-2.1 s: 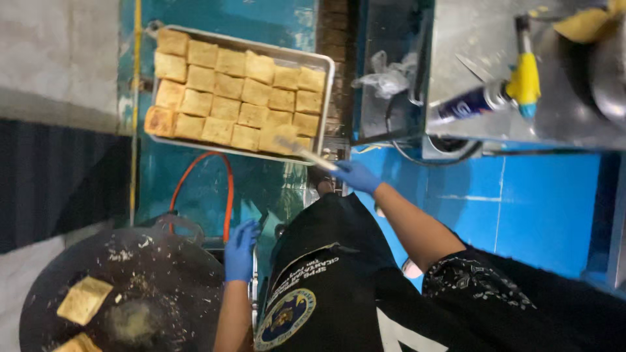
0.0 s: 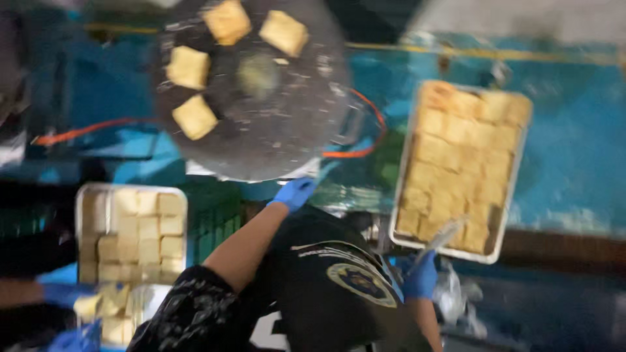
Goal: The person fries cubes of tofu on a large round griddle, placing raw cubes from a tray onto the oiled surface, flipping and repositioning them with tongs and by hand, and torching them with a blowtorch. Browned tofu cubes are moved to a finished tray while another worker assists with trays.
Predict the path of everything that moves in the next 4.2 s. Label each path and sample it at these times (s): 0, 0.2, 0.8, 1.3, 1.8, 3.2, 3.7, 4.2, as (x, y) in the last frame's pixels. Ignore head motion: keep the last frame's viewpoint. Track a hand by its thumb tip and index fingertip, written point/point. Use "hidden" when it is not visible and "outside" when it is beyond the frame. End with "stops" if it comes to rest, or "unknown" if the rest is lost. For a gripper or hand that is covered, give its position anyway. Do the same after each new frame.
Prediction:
metal tongs: (436, 242) (362, 173) (238, 142) (229, 138) (301, 164) (451, 240) (465, 233) (338, 95)
golden tofu cube: (195, 117) (195, 117) (194, 111) (198, 109) (283, 131) (481, 224) hidden hidden
left hand: (315, 186)/(316, 184) (269, 149)/(273, 149) (196, 109)/(190, 99) (205, 107)/(200, 104) (251, 135)/(255, 128) (339, 199)/(344, 196) (339, 197)/(342, 195) (270, 166)/(274, 159)
right hand: (427, 245)/(417, 246) (368, 205)/(364, 216) (250, 158)/(253, 168) (243, 152)/(247, 164) (314, 195)/(318, 186) (446, 248)/(431, 258) (444, 247)/(436, 248) (351, 120)/(352, 126)

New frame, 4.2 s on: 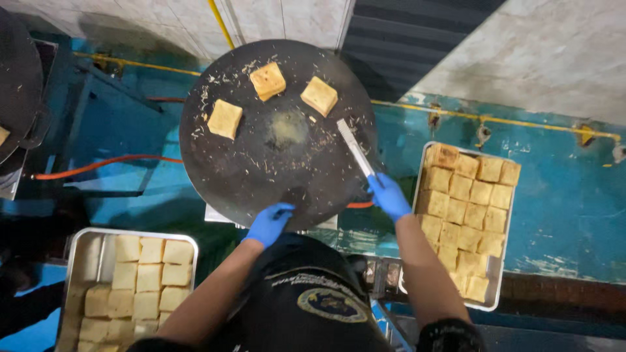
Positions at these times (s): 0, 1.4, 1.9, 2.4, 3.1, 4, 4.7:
metal tongs: (357, 154) (347, 157) (352, 199) (365, 215) (482, 295) (488, 298) (450, 211)
golden tofu cube: (319, 96) (326, 119) (340, 159) (363, 188) (488, 273) (481, 270) hidden
left hand: (289, 215)/(293, 209) (285, 221)/(290, 217) (320, 158)/(325, 141) (330, 175)/(336, 167) (323, 246)/(324, 237) (352, 259)/(350, 252) (348, 228)/(350, 225)
right hand: (369, 177)/(368, 181) (357, 181)/(360, 183) (358, 227)/(361, 227) (369, 247)/(370, 244) (479, 306)/(472, 310) (480, 303)/(479, 299) (445, 238)/(442, 240)

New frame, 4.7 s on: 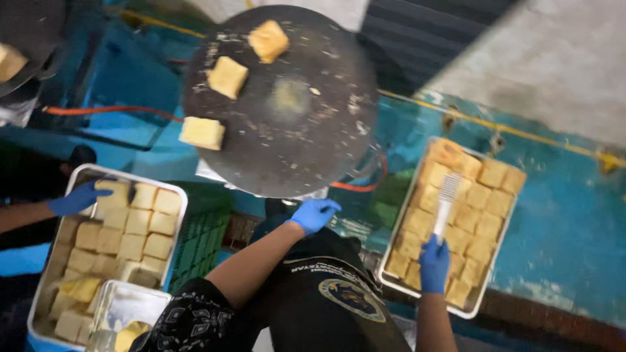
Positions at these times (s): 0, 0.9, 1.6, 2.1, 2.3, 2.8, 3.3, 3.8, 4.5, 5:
metal tongs: (443, 210) (250, 135) (245, 140) (246, 126) (269, 147) (355, 289) (372, 293) (372, 303) (389, 219) (333, 65)
golden tofu cube: (227, 76) (235, 77) (234, 86) (234, 92) (257, 111) (368, 253) (387, 267) (384, 269) hidden hidden
left hand: (334, 210)/(337, 207) (240, 74)/(245, 59) (234, 82)/(235, 76) (229, 87)/(230, 86) (240, 103)/(244, 104) (345, 247)/(356, 233) (367, 272)/(370, 264) (380, 271)/(385, 265) (364, 206)/(370, 207) (279, 83)/(279, 81)
right hand: (433, 236)/(430, 239) (255, 155)/(253, 165) (251, 166)/(259, 165) (252, 154)/(256, 153) (276, 178)/(278, 172) (346, 316)/(351, 308) (363, 307)/(363, 303) (361, 326)/(362, 326) (380, 256)/(383, 250) (348, 80)/(352, 83)

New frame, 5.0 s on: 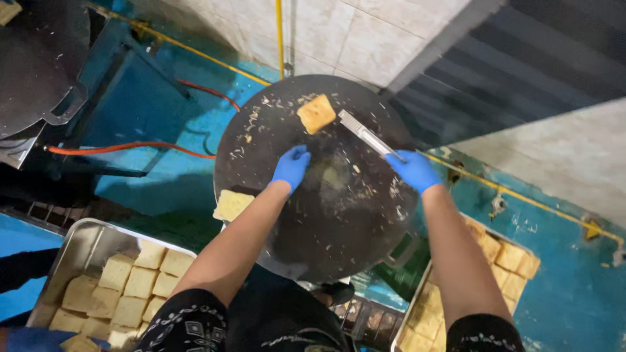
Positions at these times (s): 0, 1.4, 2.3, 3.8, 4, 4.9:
metal tongs: (370, 138) (407, 321) outside (460, 334) (454, 307) (453, 309)
browned tofu cube: (316, 113) (413, 293) (414, 349) hidden hidden hidden
left hand: (312, 150)/(310, 144) (324, 289)/(333, 280) (368, 336)/(370, 329) (358, 333)/(357, 324) (350, 319)/(348, 308) (260, 238)/(250, 220)
right hand: (385, 158)/(386, 157) outside/(410, 345) outside (435, 335)/(463, 339) (410, 316)/(423, 315) (273, 257)/(283, 212)

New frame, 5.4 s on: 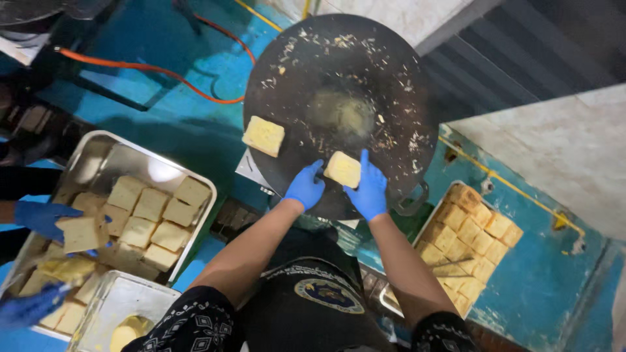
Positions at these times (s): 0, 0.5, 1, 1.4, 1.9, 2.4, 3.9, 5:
pale yellow tofu cube: (263, 136) (264, 135) (264, 147) (360, 156) (386, 153) (386, 151) (392, 155) (392, 155)
left hand: (320, 181)/(321, 162) (249, 135)/(244, 114) (248, 149)/(251, 140) (341, 171)/(344, 159) (365, 202)/(370, 196) (301, 230)/(304, 223) (221, 315)/(223, 307) (250, 261)/(249, 254)
right hand: (342, 188)/(365, 149) (275, 143)/(277, 132) (273, 156)/(278, 143) (373, 173)/(379, 159) (376, 178)/(410, 142) (368, 167)/(405, 136) (192, 194)/(189, 192) (409, 118)/(415, 100)

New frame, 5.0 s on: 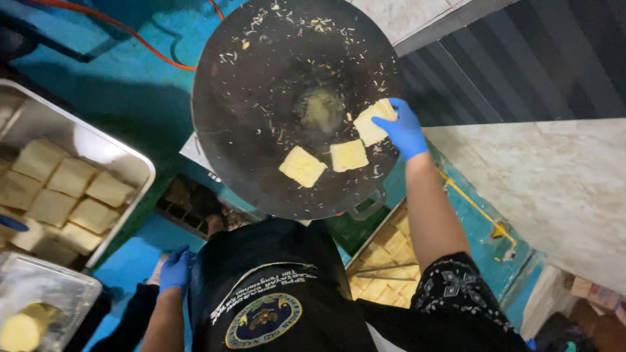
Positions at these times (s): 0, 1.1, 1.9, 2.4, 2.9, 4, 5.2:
pale yellow tofu cube: (375, 122) (363, 111) stops
pale yellow tofu cube: hidden hidden (228, 94) (245, 79) (356, 65) (354, 58) (354, 58)
pale yellow tofu cube: (110, 189) (110, 189) (110, 189) (110, 189) (110, 189) (110, 189) (254, 83)
left hand: (190, 244)/(191, 237) (200, 255)/(199, 249) (155, 238)/(156, 232) (149, 269)/(153, 264) (173, 280)/(174, 276) (164, 291)/(163, 285) (142, 266)/(146, 258)
right hand: (373, 119)/(382, 102) (362, 132)/(360, 87) (233, 149)/(242, 107) (245, 97)/(248, 54) (341, 57)/(385, 44) (127, 193)/(118, 173) (252, 81)/(259, 75)

